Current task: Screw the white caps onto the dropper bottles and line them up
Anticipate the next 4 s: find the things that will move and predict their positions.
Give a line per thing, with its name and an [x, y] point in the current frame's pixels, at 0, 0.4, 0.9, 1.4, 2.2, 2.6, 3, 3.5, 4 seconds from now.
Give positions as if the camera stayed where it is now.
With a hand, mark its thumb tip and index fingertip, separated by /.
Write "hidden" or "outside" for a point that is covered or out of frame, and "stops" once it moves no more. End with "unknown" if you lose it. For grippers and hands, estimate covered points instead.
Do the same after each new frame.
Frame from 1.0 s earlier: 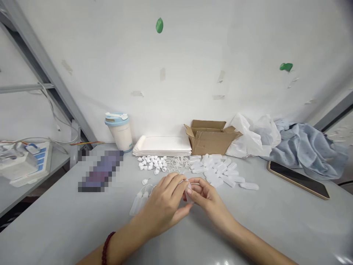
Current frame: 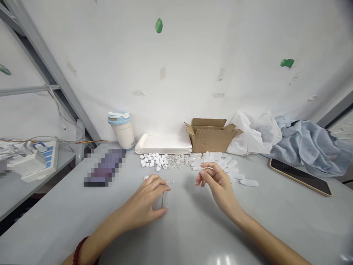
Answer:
left hand: [163, 208]/[171, 193] [160, 213]/[171, 189] [162, 215]/[168, 188] [138, 211]/[145, 183] [142, 207]/[145, 187] [143, 206]/[145, 186] [142, 206]/[144, 184] [166, 173]/[169, 171] [170, 166]/[172, 169]
right hand: [201, 170]/[202, 168] [202, 171]/[202, 170] [182, 200]/[180, 196] [168, 216]/[165, 188] [157, 222]/[167, 185] [157, 217]/[164, 186] [158, 217]/[164, 188] [208, 172]/[204, 171] [227, 183]/[214, 180]

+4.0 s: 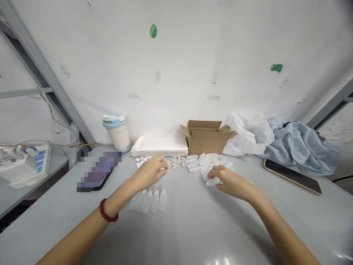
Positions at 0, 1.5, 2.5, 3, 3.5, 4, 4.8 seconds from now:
translucent dropper bottle: [212, 182] [187, 190] [182, 195] [184, 190] [187, 186] [189, 193] [187, 187]
white tethered dropper cap: [167, 168] [165, 168] [178, 188] [182, 183] [184, 179] [181, 187] [187, 180]
left hand: [166, 169]/[168, 172] [166, 169]/[166, 170] [173, 184]/[178, 188] [176, 188]/[186, 186] [178, 188]/[184, 188] [182, 188]/[184, 189] [183, 197]/[187, 182]
right hand: [223, 184]/[210, 182] [190, 194]/[183, 189] [184, 201]/[177, 191] [186, 196]/[178, 186] [189, 190]/[185, 179] [186, 197]/[182, 186] [185, 189]/[187, 182]

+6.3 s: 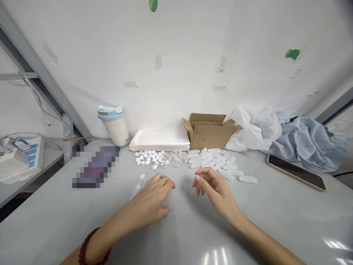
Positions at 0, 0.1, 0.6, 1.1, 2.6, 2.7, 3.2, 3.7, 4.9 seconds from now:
translucent dropper bottle: hidden hidden hidden [207, 168] [187, 183] [187, 183] [190, 180] [193, 173] [194, 174]
white tethered dropper cap: hidden hidden hidden [166, 163] [182, 174] [184, 177] [188, 176] [192, 167] [192, 169]
left hand: [162, 208]/[175, 195] [160, 208]/[175, 195] [170, 206]/[177, 189] [162, 171]/[169, 171] [177, 175]/[183, 175] [178, 178]/[185, 179] [178, 188]/[191, 185] [170, 176]/[177, 178] [167, 175]/[177, 170]
right hand: [197, 175]/[195, 177] [197, 175]/[195, 177] [197, 174]/[195, 176] [210, 166]/[203, 167] [189, 187]/[186, 172] [188, 188]/[185, 174] [190, 184]/[187, 175] [193, 178]/[193, 170] [194, 179]/[193, 172]

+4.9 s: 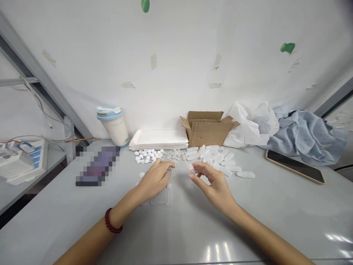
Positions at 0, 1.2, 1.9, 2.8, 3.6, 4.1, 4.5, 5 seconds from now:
translucent dropper bottle: [191, 170] [189, 173] [187, 181] [176, 192] [173, 192] stops
white tethered dropper cap: [189, 165] [187, 167] [184, 173] [176, 183] stops
left hand: [166, 172]/[175, 168] [160, 171]/[171, 166] [171, 175]/[177, 172] [176, 202]/[175, 189] [174, 203]/[173, 189] [161, 168]/[163, 172] [159, 167]/[164, 168] [170, 170]/[171, 174]
right hand: [191, 175]/[191, 168] [190, 177]/[188, 170] [187, 181]/[185, 174] [184, 190]/[178, 194] [181, 194]/[176, 192] [183, 192]/[178, 190] [198, 168]/[194, 164] [197, 165]/[193, 161]

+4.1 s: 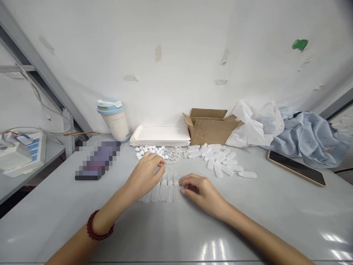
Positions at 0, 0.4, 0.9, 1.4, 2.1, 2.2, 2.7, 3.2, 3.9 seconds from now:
translucent dropper bottle: hidden [193, 156] [193, 155] [193, 155] [192, 160] [191, 162] [189, 169] [189, 178] [191, 182]
white tethered dropper cap: hidden hidden [172, 163] [172, 157] [177, 163] [177, 163] [181, 164] [187, 170] [192, 170]
left hand: [163, 165]/[164, 169] [161, 164]/[165, 165] [171, 167]/[172, 172] [167, 151]/[174, 154] [172, 167]/[178, 164] [172, 169]/[181, 165] [174, 174]/[184, 165] [179, 182]/[192, 174] [191, 195]/[195, 174]
right hand: [184, 190]/[179, 188] [200, 166]/[196, 162] [199, 163]/[194, 159] [201, 161]/[192, 155] [199, 163]/[190, 156] [197, 166]/[190, 155] [196, 173]/[187, 162] [192, 177]/[186, 167] [194, 175]/[190, 167]

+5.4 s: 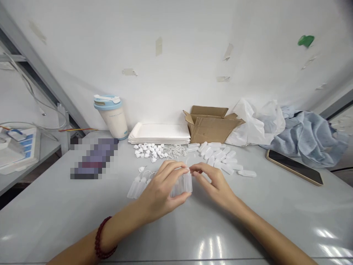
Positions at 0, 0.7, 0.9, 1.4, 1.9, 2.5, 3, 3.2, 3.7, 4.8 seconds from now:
translucent dropper bottle: [188, 183] [182, 191] stops
translucent dropper bottle: hidden hidden hidden hidden hidden [218, 170] [217, 166] [216, 165] [218, 166] [188, 185]
white tethered dropper cap: hidden [190, 178] [192, 176] [201, 166] [196, 169] [186, 180] [186, 175] stops
left hand: [187, 190]/[192, 174] [183, 198]/[187, 184] [182, 198]/[186, 185] [182, 200]/[188, 185] [184, 199]/[190, 182] [184, 181]/[189, 183] [181, 177]/[185, 181] [181, 177]/[185, 180] [181, 177]/[183, 180] [181, 176]/[185, 177]
right hand: [194, 175]/[187, 174] [193, 179]/[194, 183] [197, 176]/[197, 181] [203, 165]/[203, 169] [197, 171]/[197, 172] [188, 184]/[187, 184] [210, 163]/[211, 164] [215, 164]/[215, 165] [219, 168]/[220, 166] [189, 190]/[183, 185]

